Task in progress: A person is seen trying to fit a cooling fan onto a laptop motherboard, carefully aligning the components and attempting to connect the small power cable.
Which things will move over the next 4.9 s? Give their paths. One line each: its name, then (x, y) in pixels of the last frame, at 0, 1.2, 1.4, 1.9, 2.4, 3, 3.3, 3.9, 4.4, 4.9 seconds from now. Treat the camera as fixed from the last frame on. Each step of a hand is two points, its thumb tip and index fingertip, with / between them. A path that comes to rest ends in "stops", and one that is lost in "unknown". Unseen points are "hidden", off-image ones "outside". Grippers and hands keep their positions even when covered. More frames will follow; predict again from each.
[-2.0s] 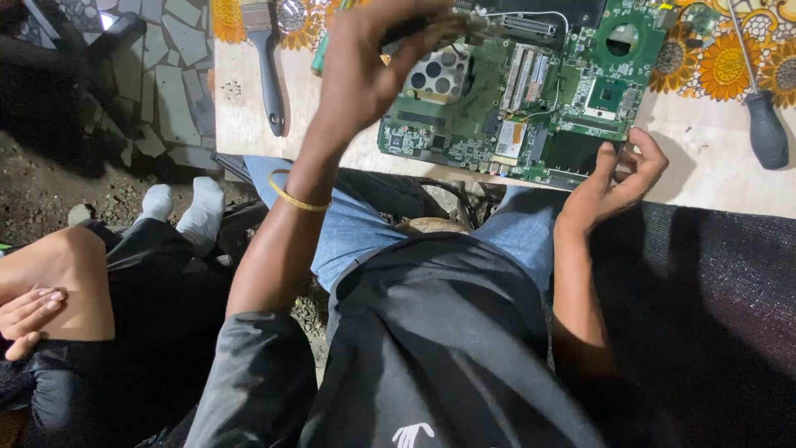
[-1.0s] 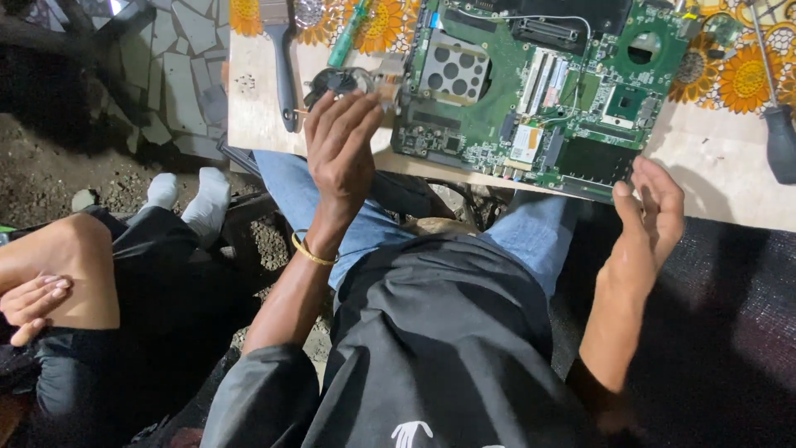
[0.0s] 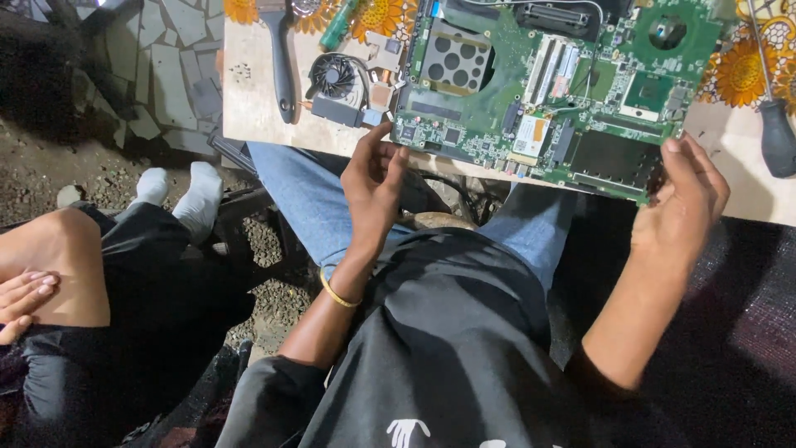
cooling fan with copper heatsink: (354, 87) (354, 87) (354, 87) (354, 87) (354, 87) (354, 87) (357, 76) (344, 62) (469, 47) outside
green laptop motherboard: (550, 95) (586, 68) (594, 56) (606, 24) (618, 19) (610, 36) (610, 37) (611, 52) (609, 52) (614, 58)
left hand: (405, 155)/(390, 123) (418, 113)/(419, 83) (417, 96)/(411, 61) outside outside (372, 57)/(372, 36) (387, 127)/(383, 78) (349, 70)/(346, 53) (418, 46)/(416, 21) (524, 75)/(541, 58)
right hand: (672, 150)/(679, 131) outside/(753, 77) outside/(766, 70) outside/(759, 61) outside outside outside outside outside/(775, 16) (777, 23)/(770, 27)

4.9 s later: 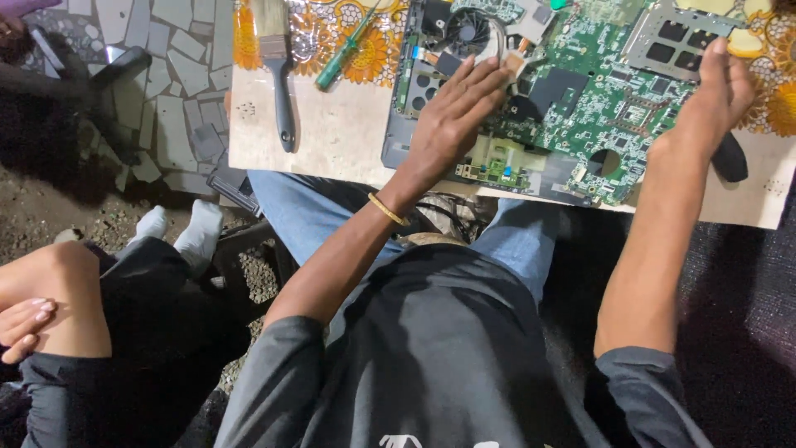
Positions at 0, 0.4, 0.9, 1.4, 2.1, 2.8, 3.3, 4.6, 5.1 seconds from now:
cooling fan with copper heatsink: (488, 37) (484, 43) (492, 55) (493, 56) (453, 37) (422, 65) (466, 71) (350, 49) (374, 14)
green laptop motherboard: (585, 85) (576, 91) (576, 98) (578, 96) (575, 98) (569, 97) (569, 99) (599, 83) (598, 58)
left hand: (499, 104)/(513, 89) (494, 106)/(506, 87) (493, 103)/(463, 30) (507, 93)/(462, 30) (476, 63)/(436, 14) (410, 79)/(408, 37) (446, 82)/(440, 42) (320, 53)/(333, 28) (335, 6)/outside
right hand: (724, 50)/(720, 54) (712, 53)/(700, 66) (710, 64)/(725, 65) (713, 62)/(724, 62) (709, 65)/(722, 68) (715, 59)/(723, 51) (705, 53)/(716, 51) (775, 41)/(759, 22) (792, 92)/(795, 53)

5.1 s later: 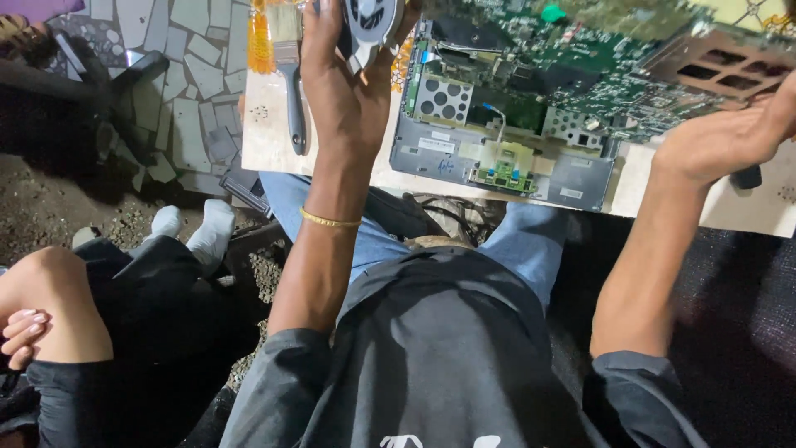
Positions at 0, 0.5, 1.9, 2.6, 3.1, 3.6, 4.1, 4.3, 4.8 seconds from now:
cooling fan with copper heatsink: (368, 22) (358, 54) (464, 72) (447, 53) (435, 53) (362, 26) (375, 19) (383, 25) (363, 67)
green laptop motherboard: (597, 62) (579, 81) (594, 77) (588, 88) (583, 89) (558, 91) (534, 127) (525, 151) (499, 184)
left hand: (331, 14)/outside (327, 57)/(313, 12) (426, 92)/(429, 58) (408, 69)/(411, 38) (400, 65)/(406, 44) (340, 8)/outside (336, 0)/outside (351, 22)/outside (335, 88)/(321, 52)
right hand: (795, 96)/outside (783, 98)/outside outside/(775, 54) (788, 49)/(778, 25) (782, 49)/(753, 28) (789, 119)/(788, 69) (750, 148)/(702, 138) (711, 179)/(677, 166) (605, 259)/(626, 214)

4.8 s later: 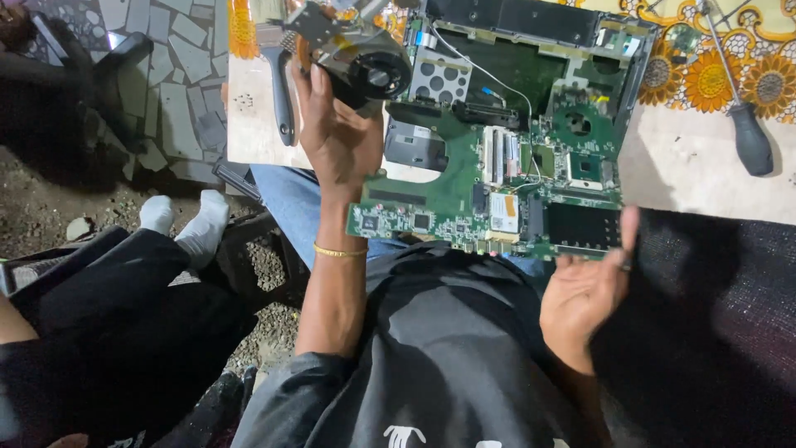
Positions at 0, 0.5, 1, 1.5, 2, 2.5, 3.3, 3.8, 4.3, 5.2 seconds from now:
cooling fan with copper heatsink: (356, 55) (365, 81) (357, 121) (334, 135) (389, 142) (357, 121) (319, 140) (301, 141) (331, 135) (542, 159)
green laptop motherboard: (500, 177) (509, 163) (511, 160) (510, 160) (508, 163) (510, 160) (511, 158) (507, 157) (497, 165) (493, 164)
left hand: (326, 78)/(310, 39) (329, 81)/(327, 62) (320, 114)/(318, 94) (299, 132)/(302, 107) (352, 128)/(357, 112) (319, 134)/(319, 114) (283, 159)/(283, 139) (269, 161)/(268, 137) (292, 160)/(284, 136) (516, 187)/(493, 165)
right hand: (610, 255)/(632, 208) (575, 241)/(609, 197) (574, 239)/(611, 195) (568, 233)/(587, 210) (568, 232)/(581, 214) (564, 234)/(589, 211) (553, 222)/(554, 206) (563, 229)/(570, 217) (533, 238)/(539, 225) (601, 226)/(596, 199)

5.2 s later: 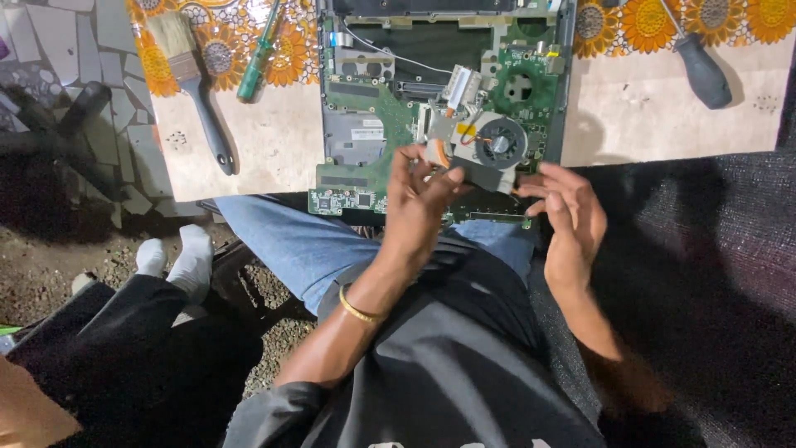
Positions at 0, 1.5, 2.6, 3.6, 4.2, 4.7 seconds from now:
cooling fan with copper heatsink: (476, 137) (504, 83) (527, 93) (346, 121) (343, 141) (341, 144)
left hand: (456, 171)/(431, 153) (488, 152)/(457, 115) (533, 220)/(548, 192) (333, 180)/(332, 162) (359, 193)/(354, 185) (362, 207)/(341, 175)
right hand: (551, 193)/(545, 164) (550, 109)/(557, 94) (574, 94)/(577, 82) (348, 65)/(337, 51) (354, 106)/(331, 82) (358, 110)/(334, 88)

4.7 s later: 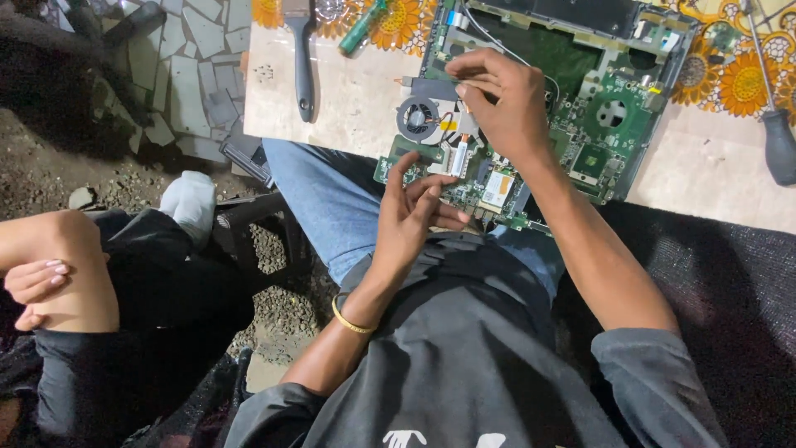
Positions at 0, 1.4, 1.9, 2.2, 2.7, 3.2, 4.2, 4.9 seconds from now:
cooling fan with copper heatsink: (435, 122) (357, 99) (325, 89) (296, 83) (328, 122) (342, 109) outside (441, 51)
green laptop motherboard: (507, 164) (507, 164) (523, 148) (572, 45) (572, 41) (566, 68) (566, 85) (549, 91)
left hand: (434, 189)/(418, 153) (314, 98)/(327, 101) (284, 98)/(295, 98) (256, 98)/(266, 96) (280, 131)/(287, 128) (292, 123)/(300, 118) outside (401, 43)/(407, 17)
right hand: (463, 94)/(451, 66) (551, 237)/(601, 207) (604, 221)/(610, 208) (720, 71)/(753, 52) outside (708, 3)/outside (694, 27)/(694, 21) (682, 36)/(682, 29)

